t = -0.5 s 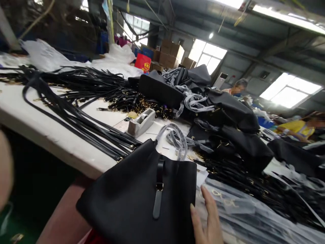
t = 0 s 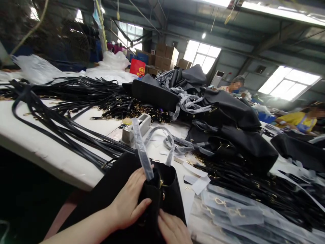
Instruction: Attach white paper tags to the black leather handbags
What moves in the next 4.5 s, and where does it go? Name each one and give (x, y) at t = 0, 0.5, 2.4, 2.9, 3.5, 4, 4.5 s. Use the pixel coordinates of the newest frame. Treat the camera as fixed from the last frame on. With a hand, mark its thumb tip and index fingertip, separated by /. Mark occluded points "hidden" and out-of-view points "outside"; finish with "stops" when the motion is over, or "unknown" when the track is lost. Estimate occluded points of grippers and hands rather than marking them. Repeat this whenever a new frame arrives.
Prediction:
black leather handbag: (135, 203) (134, 204) (138, 192) (134, 206) (123, 236) (114, 237) (139, 221)
white paper tag: hidden hidden (230, 182) (224, 179) (186, 220) outside (96, 227)
left hand: (150, 202)/(153, 173) (143, 215)/(142, 201) (148, 203)/(147, 195) unknown
right hand: (168, 232)/(156, 218) (193, 220)/(187, 204) (227, 194)/(222, 182) (228, 181)/(221, 173) (186, 197)/(178, 195) (156, 226)/(153, 203) (145, 208)/(149, 200)

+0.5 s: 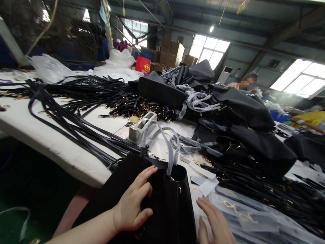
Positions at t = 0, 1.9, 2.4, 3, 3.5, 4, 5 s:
black leather handbag: (142, 203) (146, 191) (142, 206) (133, 237) (124, 237) (147, 221) (141, 226)
white paper tag: hidden (241, 185) (234, 182) (196, 224) outside (106, 225) outside
left hand: (152, 216)/(150, 201) (156, 202)/(154, 195) unknown
right hand: (201, 222)/(195, 206) (238, 197)/(231, 184) (239, 184)/(231, 175) (196, 200)/(187, 197) (165, 230)/(161, 204) (153, 208)/(156, 199) (160, 203)/(160, 203)

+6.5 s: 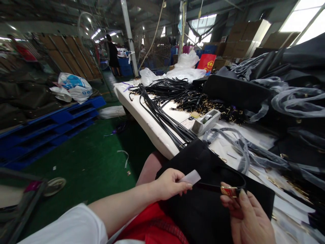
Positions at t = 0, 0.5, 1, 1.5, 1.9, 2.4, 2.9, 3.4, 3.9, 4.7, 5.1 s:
black leather handbag: (211, 195) (208, 195) (206, 193) (207, 189) (207, 196) (209, 195) (209, 196) (208, 195) (208, 194) stops
white paper tag: (188, 180) (191, 185) (190, 183) (197, 186) (200, 194) (203, 200) (199, 203) (199, 202) (200, 202) (207, 197) (201, 202)
left hand: (194, 187)/(190, 191) (193, 192)/(189, 195) (190, 186)/(188, 191) (197, 189)/(191, 194) (206, 206)/(199, 207) (214, 215)/(205, 214) (216, 208)/(208, 211) (215, 206)/(205, 211) (217, 208)/(207, 211) (220, 203)/(219, 211) (220, 199)/(215, 209)
right hand: (239, 190)/(234, 190) (243, 189)/(236, 188) (250, 191)/(241, 188) (235, 188)/(225, 187) (227, 190)/(221, 192) (222, 192)/(222, 192) (222, 192)/(223, 195) (224, 192)/(225, 195) (224, 193)/(223, 195) (222, 194)/(223, 197) (224, 195)/(223, 200)

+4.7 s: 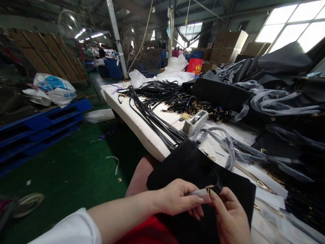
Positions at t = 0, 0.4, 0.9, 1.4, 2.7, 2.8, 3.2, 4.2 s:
white paper tag: (197, 197) (191, 202) (191, 205) (193, 205) (193, 207) (194, 209) (193, 208) (198, 201)
left hand: (208, 201)/(208, 209) (209, 197)/(205, 207) (209, 198)/(206, 209) (208, 203)/(203, 214) (207, 196)/(209, 210) (203, 192)/(210, 208) (200, 187)/(211, 209) (212, 197)/(214, 207)
right hand: (211, 192)/(212, 194) (212, 193)/(212, 197) (213, 190)/(212, 198) (217, 188)/(215, 198) (217, 191)/(216, 198) (218, 191)/(217, 197) (219, 191)/(218, 197) (220, 190)/(218, 194)

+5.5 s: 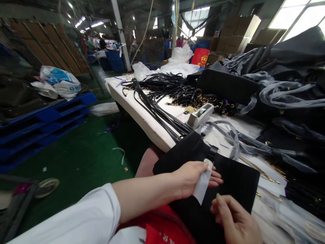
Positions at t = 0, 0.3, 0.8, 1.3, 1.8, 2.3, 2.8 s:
black leather handbag: (206, 186) (204, 187) (203, 183) (201, 174) (200, 174) (203, 178) (203, 177)
white paper tag: (203, 182) (209, 182) (201, 175) (195, 172) (192, 169) (202, 165) (212, 164)
left hand: (209, 163)/(215, 168) (211, 164)/(219, 170) (210, 183)/(203, 190) (206, 172)/(201, 180) (196, 161)/(195, 179) (207, 158)/(210, 169) (212, 152)/(219, 162)
right hand: (214, 199)/(212, 204) (202, 202)/(200, 205) (214, 173)/(210, 169) (203, 162)/(203, 162) (201, 160)/(202, 162) (215, 167)/(217, 164) (214, 181)/(214, 181)

